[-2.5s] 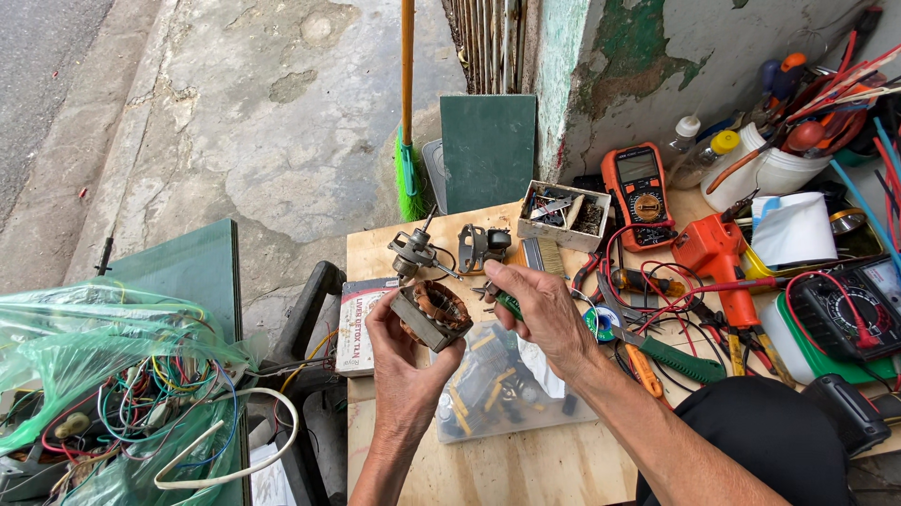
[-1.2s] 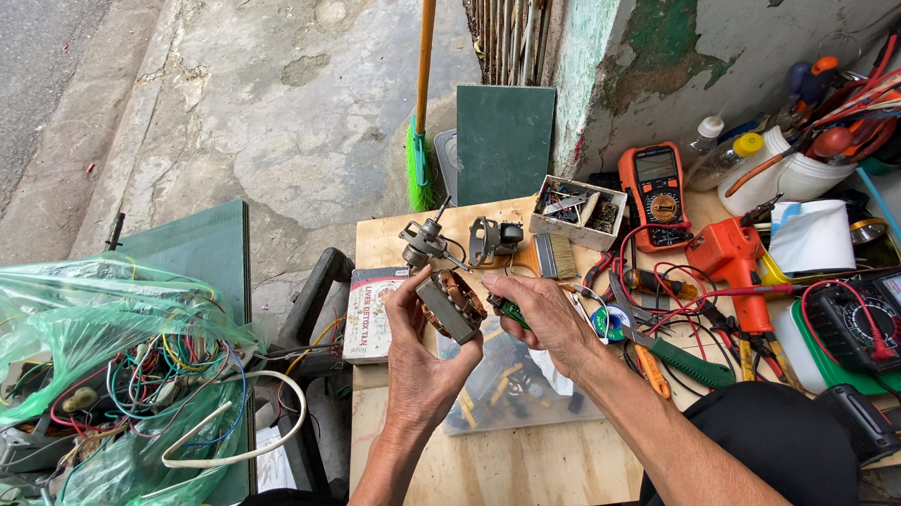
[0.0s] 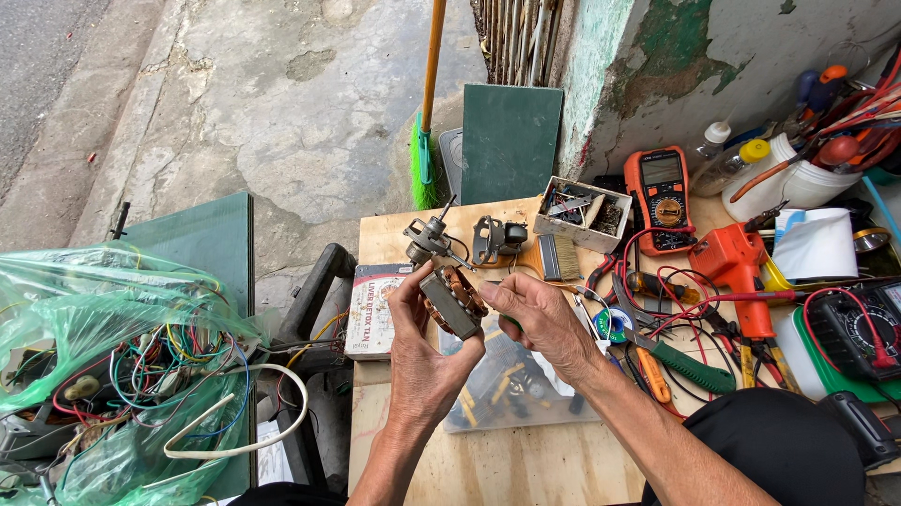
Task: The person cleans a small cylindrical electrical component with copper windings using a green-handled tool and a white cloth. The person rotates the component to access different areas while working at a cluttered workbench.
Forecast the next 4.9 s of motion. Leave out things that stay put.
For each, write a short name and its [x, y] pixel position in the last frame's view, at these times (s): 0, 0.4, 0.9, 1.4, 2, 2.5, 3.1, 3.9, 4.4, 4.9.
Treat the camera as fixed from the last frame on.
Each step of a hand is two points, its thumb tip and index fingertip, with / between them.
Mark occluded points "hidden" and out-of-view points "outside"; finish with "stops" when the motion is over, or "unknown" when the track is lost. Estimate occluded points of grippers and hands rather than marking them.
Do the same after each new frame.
green lighter: [510, 322] [517, 319] [518, 302] [522, 296] [513, 302] [509, 306] [505, 307] [549, 287] [535, 276] [518, 292]
left hand: [471, 335]/[431, 265] [471, 336]/[430, 265] [472, 328]/[421, 275] [468, 326]/[425, 279] [475, 329]/[426, 273] [471, 330]/[424, 266] [475, 335]/[432, 268] [480, 332]/[433, 276] [472, 325]/[450, 288] [469, 325]/[450, 286]
right hand: [483, 288]/[495, 309] [492, 285]/[499, 301] [505, 264]/[502, 294] [509, 256]/[503, 280] [498, 268]/[508, 300] [493, 272]/[491, 295] [501, 283]/[506, 298] [555, 250]/[536, 266] [510, 291]/[514, 270] [487, 308]/[500, 275]

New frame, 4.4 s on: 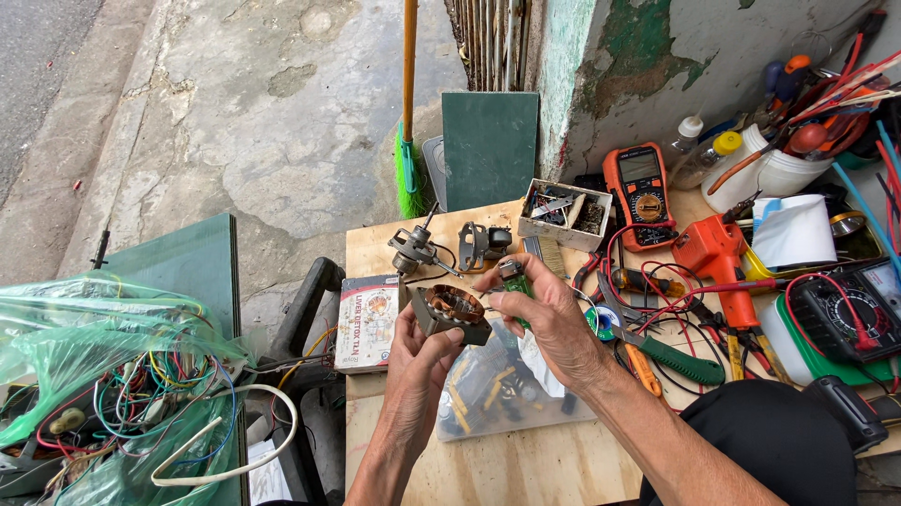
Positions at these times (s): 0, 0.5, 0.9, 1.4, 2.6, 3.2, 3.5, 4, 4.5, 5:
green lighter: [515, 282] [500, 299] [502, 291] [509, 284] [510, 284] [499, 291] [498, 289] [507, 286] [499, 292] [512, 315]
left hand: [456, 335]/[434, 299] [453, 336]/[434, 297] [455, 335]/[436, 297] [457, 335]/[457, 301] [447, 324]/[457, 323] [445, 324]/[459, 315] [447, 324]/[455, 322] [448, 324]/[459, 320] [450, 326]/[457, 323] [443, 319]/[464, 315]
right hand: [492, 299]/[495, 277] [470, 317]/[482, 283] [475, 298]/[487, 276] [482, 292]/[498, 268] [487, 293]/[503, 273] [476, 301]/[488, 279] [476, 302]/[488, 277] [489, 298]/[504, 277] [476, 300]/[491, 280] [497, 277]/[495, 315]

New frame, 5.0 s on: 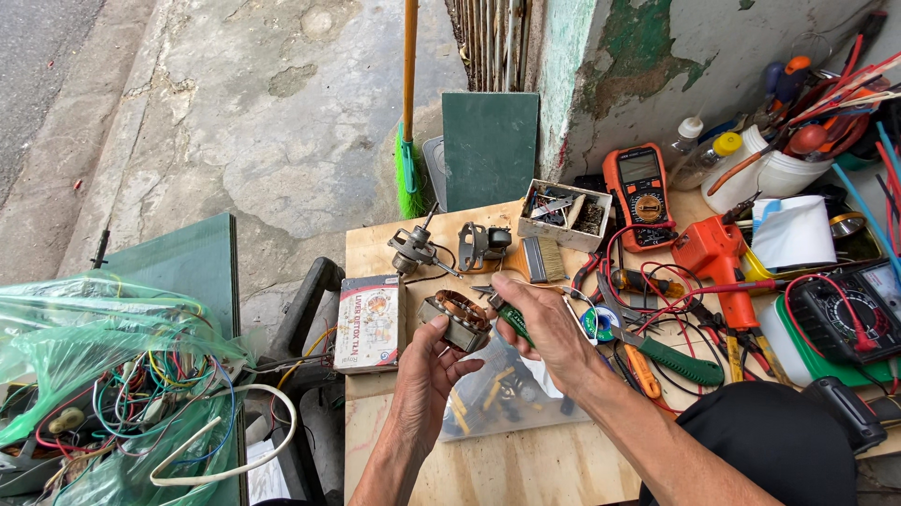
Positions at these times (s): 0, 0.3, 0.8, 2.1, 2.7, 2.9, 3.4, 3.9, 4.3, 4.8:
green lighter: [511, 316] [500, 318] [493, 317] [507, 299] [523, 288] [511, 298] stops
right hand: [496, 278]/[495, 316] [479, 290]/[510, 315] [489, 292]/[496, 311] [472, 309]/[488, 286] [488, 299]/[504, 282] [476, 310]/[491, 287] [482, 307]/[494, 283] [478, 316]/[488, 289] [477, 314]/[489, 287] [482, 308]/[495, 286]

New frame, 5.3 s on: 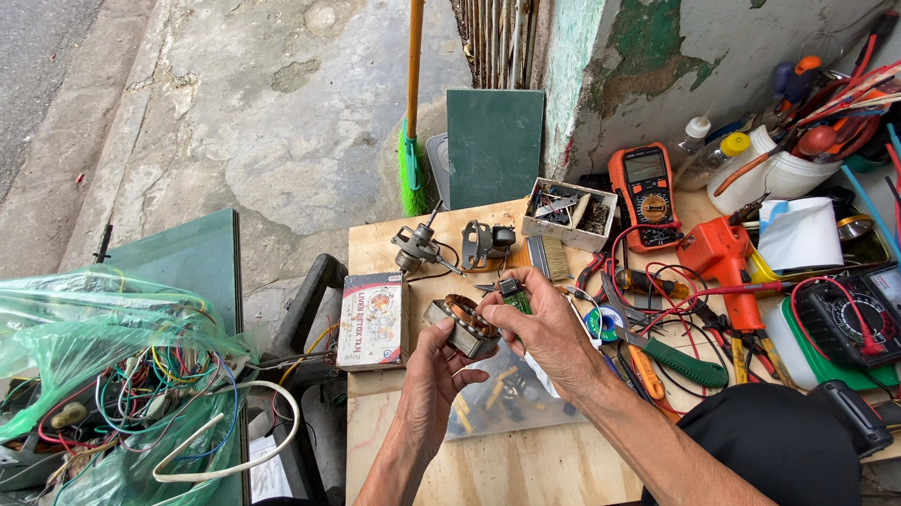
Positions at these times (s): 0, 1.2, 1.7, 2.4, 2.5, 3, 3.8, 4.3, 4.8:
motor stator with copper windings: [463, 325] [477, 341] [482, 346] [495, 351] [498, 353] [495, 349] [470, 354] stops
green lighter: [514, 297] [514, 293] [529, 286] [586, 314] [595, 317] [597, 321] [550, 326] stops
left hand: [446, 322]/[476, 315] [466, 335]/[486, 339] [471, 337]/[488, 348] [497, 353]/[499, 353] [505, 358]/[501, 337] [519, 369]/[479, 324] [495, 377]/[446, 326] [497, 372]/[448, 326] [492, 365]/[447, 329]
right hand: [486, 310]/[494, 288] [484, 305]/[490, 283] [498, 296]/[509, 280] [576, 327]/[575, 300] [582, 332]/[578, 308] [612, 333]/[602, 326] [556, 340]/[558, 330] [558, 340]/[555, 326] [550, 334]/[550, 322]

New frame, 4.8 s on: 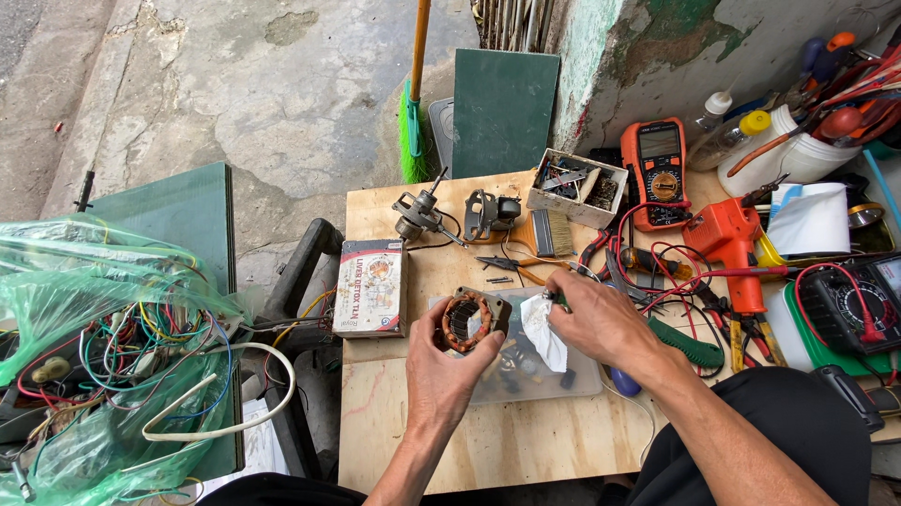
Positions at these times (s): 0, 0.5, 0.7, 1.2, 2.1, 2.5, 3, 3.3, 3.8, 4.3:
green lighter: [556, 297] [562, 291] [552, 320] [546, 329] stops
left hand: [495, 337]/[449, 299] [478, 324]/[480, 315] [461, 320]/[459, 310] [450, 317]/[487, 323] [443, 316]/[478, 321] [445, 318]/[485, 327] [438, 319]/[492, 326] [443, 319]/[499, 328] [444, 321]/[498, 332] [447, 323]/[483, 352]
right hand: [552, 309]/[553, 296] [533, 298]/[536, 296] [535, 336]/[532, 296] [553, 340]/[552, 331] [543, 339]/[551, 331] stops

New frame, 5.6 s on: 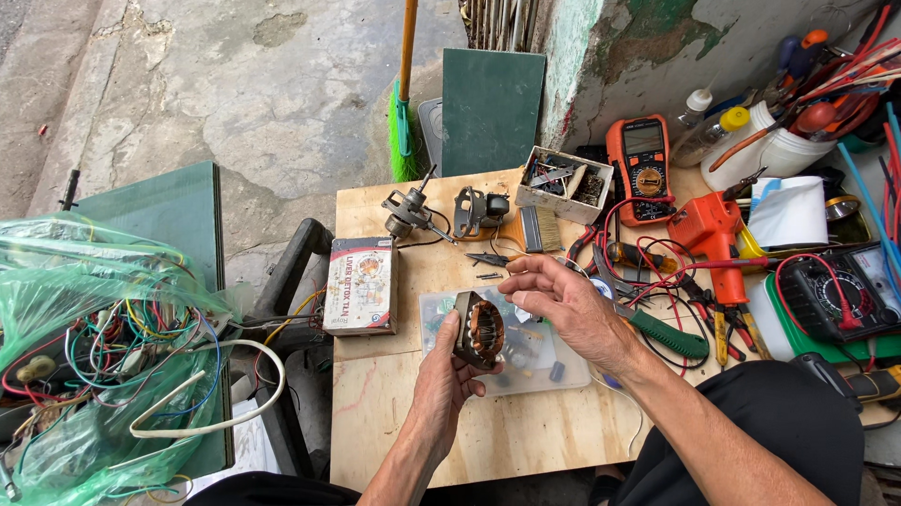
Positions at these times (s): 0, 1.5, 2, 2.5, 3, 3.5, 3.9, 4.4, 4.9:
left hand: [452, 317]/[487, 329] [466, 321]/[490, 335] [468, 323]/[486, 346] [472, 323]/[480, 355] [468, 323]/[479, 353] [466, 324]/[483, 346] [466, 324]/[483, 350] [463, 321]/[488, 333] [453, 317]/[496, 329]
right hand: [517, 298]/[506, 271] [514, 307]/[507, 271] [508, 314]/[499, 285] [515, 311]/[508, 284] [519, 305]/[516, 273] [516, 303]/[513, 278] [518, 305]/[513, 279] [558, 264]/[561, 255] [542, 341]/[542, 305]

